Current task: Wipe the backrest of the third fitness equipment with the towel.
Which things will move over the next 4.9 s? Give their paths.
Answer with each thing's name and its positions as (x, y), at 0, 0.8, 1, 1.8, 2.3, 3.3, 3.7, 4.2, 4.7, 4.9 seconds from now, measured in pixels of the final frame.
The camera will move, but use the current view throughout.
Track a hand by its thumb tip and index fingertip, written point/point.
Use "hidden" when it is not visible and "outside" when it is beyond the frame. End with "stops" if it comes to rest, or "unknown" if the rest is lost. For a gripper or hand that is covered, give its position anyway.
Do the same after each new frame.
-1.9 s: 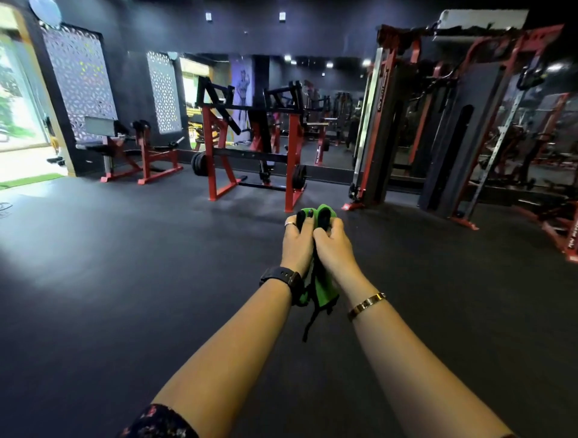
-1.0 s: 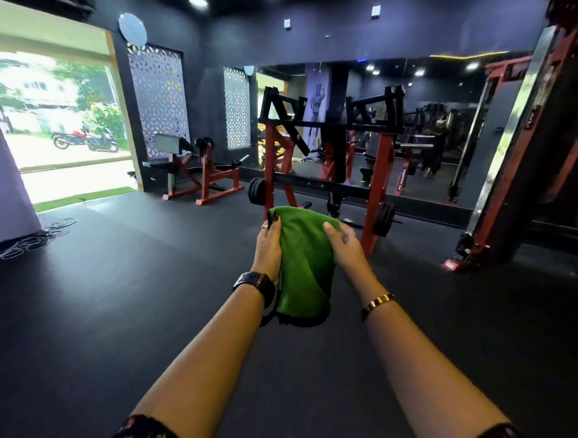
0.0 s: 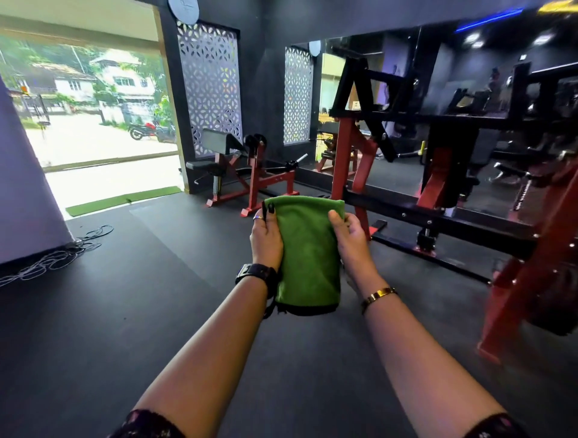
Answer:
green towel: (308, 254) (261, 163) (252, 154) (255, 141) (271, 136) (323, 131) (346, 129) (380, 131) (410, 134) (422, 134)
left hand: (268, 206)/(274, 206) (250, 145)/(251, 146) (240, 139)/(240, 140) (250, 127)/(252, 130) (268, 125)/(270, 128) (321, 123)/(322, 125) (345, 121)/(347, 123) (383, 124)/(385, 125) (417, 126)/(416, 128) (430, 127)/(431, 128)
right hand: (326, 210)/(325, 210) (267, 144)/(270, 142) (260, 138)/(261, 139) (259, 127)/(263, 128) (275, 125)/(278, 126) (329, 125)/(328, 129) (352, 124)/(351, 127) (386, 127)/(382, 129) (414, 130)/(411, 133) (425, 131)/(421, 133)

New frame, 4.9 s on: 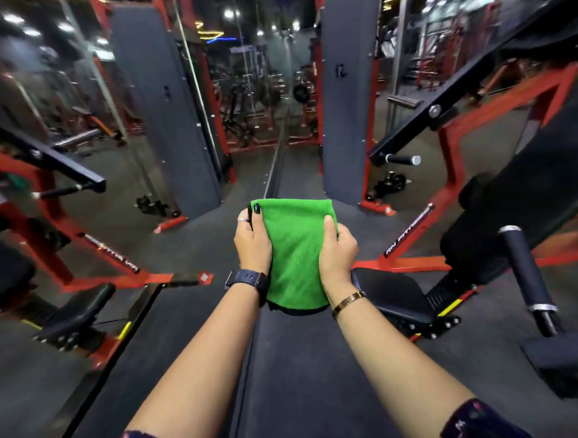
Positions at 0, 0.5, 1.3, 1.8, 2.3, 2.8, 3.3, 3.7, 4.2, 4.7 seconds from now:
green towel: (295, 254) (326, 200) (406, 152) (429, 133) (450, 138) (496, 131) (526, 129) (576, 111) outside outside
left hand: (253, 209)/(261, 212) (305, 163)/(310, 170) (399, 122)/(403, 127) (433, 108)/(439, 111) (462, 114)/(463, 119) (511, 104)/(513, 111) (538, 101)/(546, 106) outside outside outside
right hand: (330, 219)/(325, 241) (356, 176)/(350, 192) (434, 135)/(426, 148) (453, 120)/(441, 130) (474, 125)/(458, 135) (525, 116)/(506, 126) (543, 117)/(552, 118) outside outside outside

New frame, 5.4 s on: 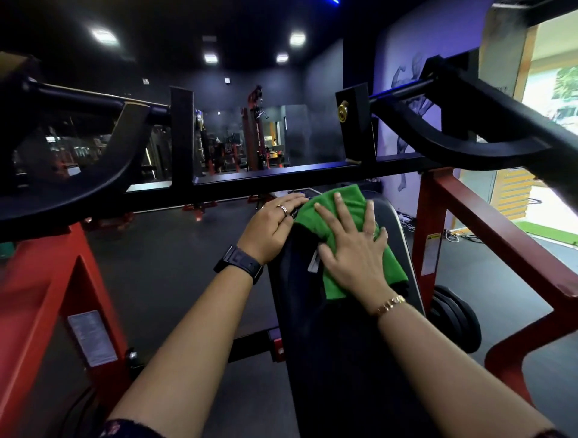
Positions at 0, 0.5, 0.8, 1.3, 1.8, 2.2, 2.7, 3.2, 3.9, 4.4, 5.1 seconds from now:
green towel: (350, 242) (394, 244) (369, 241) (386, 239) (333, 288) (349, 319) (385, 288) (390, 220) (384, 227) (420, 360) (362, 353)
left hand: (291, 215)/(304, 199) (295, 216)/(306, 198) (293, 215)/(304, 198) (311, 215)/(321, 195) (328, 211)/(345, 196) (331, 214)/(344, 195) (330, 218)/(343, 199) (333, 212)/(337, 188) stops
right hand: (318, 244)/(318, 202) (362, 235)/(374, 201) (341, 234)/(346, 199) (364, 232)/(377, 201) (303, 302)/(297, 255) (322, 325)/(320, 281) (356, 271)/(364, 240) (369, 198)/(379, 180) (366, 211)/(383, 192) (400, 333)/(426, 316) (338, 345)/(340, 303)

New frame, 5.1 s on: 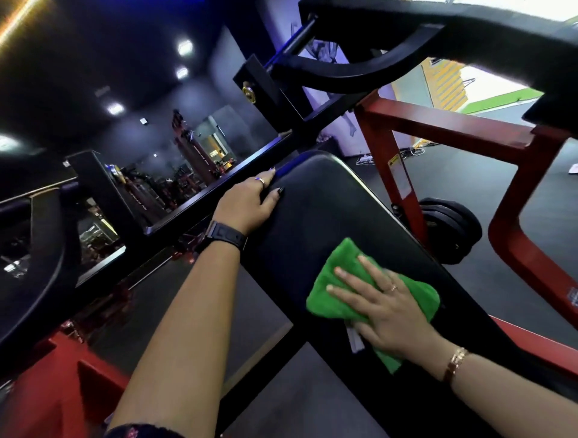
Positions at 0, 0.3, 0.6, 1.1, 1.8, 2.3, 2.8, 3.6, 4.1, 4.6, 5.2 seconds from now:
green towel: (370, 300) (326, 270) (379, 258) (420, 243) (393, 224) (416, 248) (450, 286) (480, 320) (471, 310) (486, 327) (522, 367)
left hand: (277, 189)/(273, 166) (277, 190)/(272, 167) (286, 188)/(282, 164) (343, 171)/(343, 158) (345, 179)/(351, 171) (362, 189)/(363, 186) (404, 223)/(400, 218) (407, 224)/(403, 221) (419, 240)/(415, 236) (443, 272)/(443, 264) (451, 278)/(443, 269)
right hand: (347, 305)/(328, 268) (304, 290)/(284, 250) (350, 259)/(340, 224) (395, 223)/(395, 199) (377, 200)/(381, 189) (396, 219)/(399, 211) (430, 254)/(435, 252) (468, 297)/(480, 287) (450, 284)/(459, 269) (476, 301)/(482, 291) (510, 343)/(525, 329)

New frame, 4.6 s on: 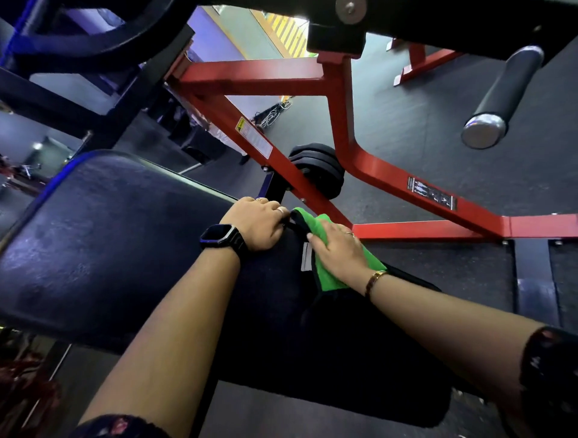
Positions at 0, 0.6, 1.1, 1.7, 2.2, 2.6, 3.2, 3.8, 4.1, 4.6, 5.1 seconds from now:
green towel: (334, 252) (367, 270) (340, 308) (299, 284) (276, 268) (269, 277) (264, 321) (292, 305) (284, 335) (312, 323) (334, 302)
left hand: (283, 223)/(285, 214) (286, 227)/(286, 219) (275, 229)/(285, 211) (234, 224)/(245, 204) (233, 226)/(246, 204) (232, 224)/(247, 203) (232, 224)/(247, 205) (236, 224)/(239, 193) stops
right hand: (318, 235)/(324, 222) (351, 256)/(363, 238) (312, 314)/(313, 274) (277, 296)/(262, 260) (252, 291)/(231, 257) (255, 303)/(223, 280) (275, 339)/(236, 338) (282, 326)/(245, 313) (289, 360)/(247, 359) (302, 336)/(265, 319) (318, 318)/(292, 292)

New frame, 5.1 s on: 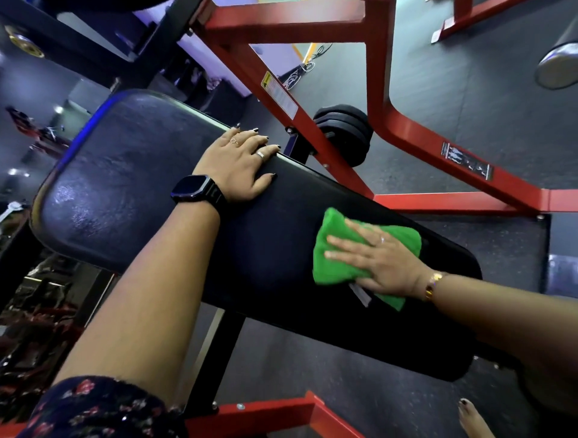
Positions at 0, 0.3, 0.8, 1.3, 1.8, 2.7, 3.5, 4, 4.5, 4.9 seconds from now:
green towel: (367, 256) (368, 269) (438, 254) (432, 244) (442, 255) (457, 255) (465, 268) (464, 288) (464, 282) (458, 336)
left hand: (274, 173)/(273, 142) (290, 178)/(289, 154) (356, 207)/(354, 190) (359, 204)/(353, 188) (364, 205)/(353, 191) (373, 217)/(368, 195) (394, 228)/(392, 202) stops
right hand: (349, 272)/(325, 244) (354, 283)/(335, 254) (409, 243)/(412, 214) (406, 220)/(417, 208) (424, 234)/(438, 219) (435, 230)/(444, 221) (459, 252)/(479, 248) (464, 263)/(484, 258) (447, 265)/(468, 245) (452, 314)/(480, 318)

